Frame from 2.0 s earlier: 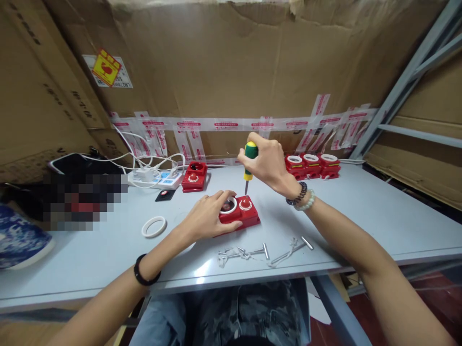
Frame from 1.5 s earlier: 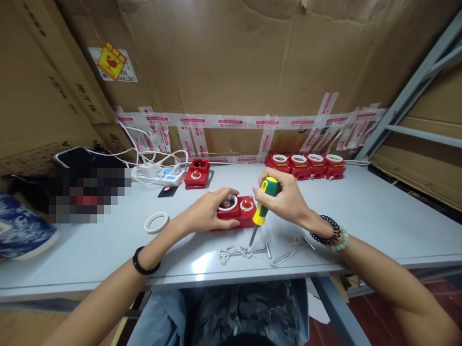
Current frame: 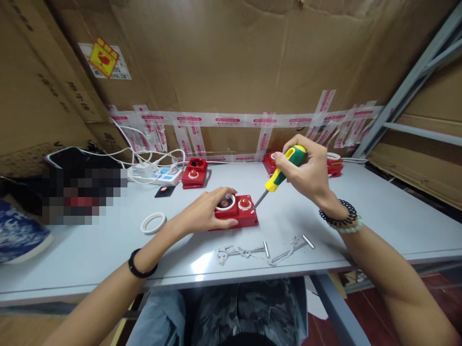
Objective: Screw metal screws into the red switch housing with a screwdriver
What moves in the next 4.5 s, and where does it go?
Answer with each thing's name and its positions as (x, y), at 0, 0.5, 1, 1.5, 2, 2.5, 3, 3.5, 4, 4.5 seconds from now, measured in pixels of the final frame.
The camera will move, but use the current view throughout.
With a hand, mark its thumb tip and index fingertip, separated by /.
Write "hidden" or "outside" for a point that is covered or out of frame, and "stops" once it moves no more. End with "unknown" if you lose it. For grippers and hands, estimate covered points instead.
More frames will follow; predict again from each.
green and yellow screwdriver: (279, 175) (277, 177) (275, 180) (258, 181) (254, 182) (257, 181) stops
right hand: (275, 156)/(285, 159) (272, 159)/(280, 161) (269, 165)/(278, 165) (250, 161)/(246, 158) (249, 173)/(240, 161) (246, 172)/(247, 158) (249, 176)/(245, 159) (251, 184)/(246, 163) (248, 181)/(257, 165) (252, 187)/(247, 163)

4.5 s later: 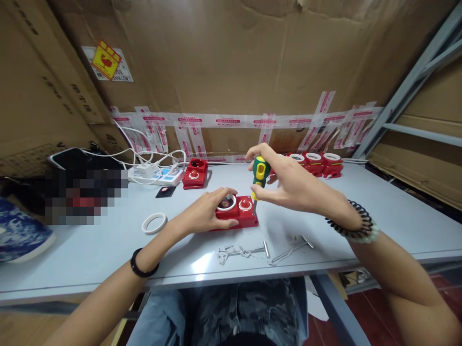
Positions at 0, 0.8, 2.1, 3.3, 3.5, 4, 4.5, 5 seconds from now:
green and yellow screwdriver: (258, 181) (258, 181) (256, 183) (261, 181) (262, 179) (291, 165) (300, 229) (310, 226)
red switch housing with white ring: (237, 211) (237, 211) (237, 211) (237, 211) (236, 211) (234, 211) (218, 206) (220, 207)
metal pin with white string: (295, 248) (295, 248) (295, 248) (295, 248) (295, 248) (295, 248) (287, 255) (287, 234)
left hand: (237, 222)/(238, 197) (237, 222)/(238, 197) (237, 222)/(239, 198) (238, 223)/(238, 197) (238, 222)/(238, 197) (229, 226)/(235, 191) (228, 199)/(215, 195) (226, 200)/(217, 195)
right hand: (252, 187)/(247, 164) (251, 186)/(245, 165) (254, 184)/(241, 167) (251, 181)/(252, 170) (247, 169)/(256, 163) (280, 154)/(284, 150) (300, 255)/(290, 240) (311, 239)/(307, 239)

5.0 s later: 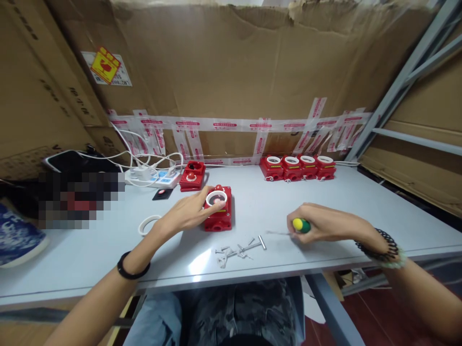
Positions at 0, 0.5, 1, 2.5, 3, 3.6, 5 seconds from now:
green and yellow screwdriver: (303, 226) (275, 193) (284, 195) (262, 205) (263, 204) (271, 203) (265, 202)
red switch housing with white ring: (217, 209) (218, 208) (218, 208) (218, 208) (218, 208) (216, 210) (226, 185)
metal pin with white string: (282, 234) (251, 187) (251, 194) (247, 217) (250, 219) (256, 213) (258, 220)
left hand: (223, 202)/(214, 197) (255, 208)/(254, 198) (235, 190)/(231, 187) (231, 204)/(253, 199) (235, 209)/(254, 208) (207, 224)/(232, 198) (231, 192)/(221, 169)
right hand: (304, 238)/(300, 239) (252, 191)/(255, 194) (269, 201)/(260, 195) (242, 209)/(244, 210) (243, 211)/(245, 213) (248, 209)/(250, 209) (242, 205)/(242, 208)

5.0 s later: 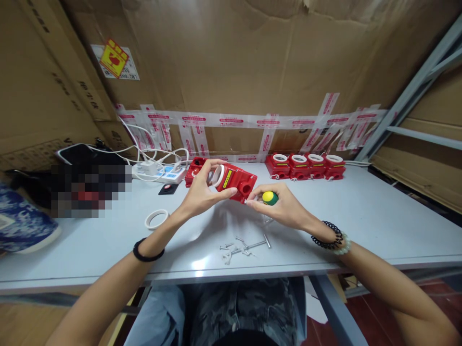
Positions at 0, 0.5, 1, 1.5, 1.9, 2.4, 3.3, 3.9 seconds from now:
green and yellow screwdriver: (272, 200) (272, 199) (273, 197) (322, 186) (306, 194) (296, 190) (297, 201) (285, 193)
left hand: (237, 189)/(227, 165) (237, 189)/(226, 164) (238, 188)/(225, 165) (235, 183)/(223, 169) (237, 186)/(227, 173) stops
right hand: (249, 203)/(248, 205) (247, 202)/(249, 204) (251, 196)/(254, 199) (341, 163)/(339, 177) (353, 171)/(348, 198) (335, 166)/(329, 191) (331, 196)/(328, 220) (319, 162)/(311, 192)

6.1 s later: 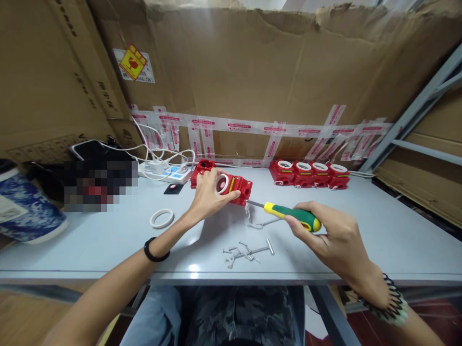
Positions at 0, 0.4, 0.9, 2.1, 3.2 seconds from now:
green and yellow screwdriver: (284, 212) (286, 214) (288, 215) (285, 217) (300, 206)
right hand: (288, 218)/(295, 214) (293, 226)/(294, 213) (294, 216)/(298, 209) (292, 220)/(296, 224) (311, 199)/(308, 202)

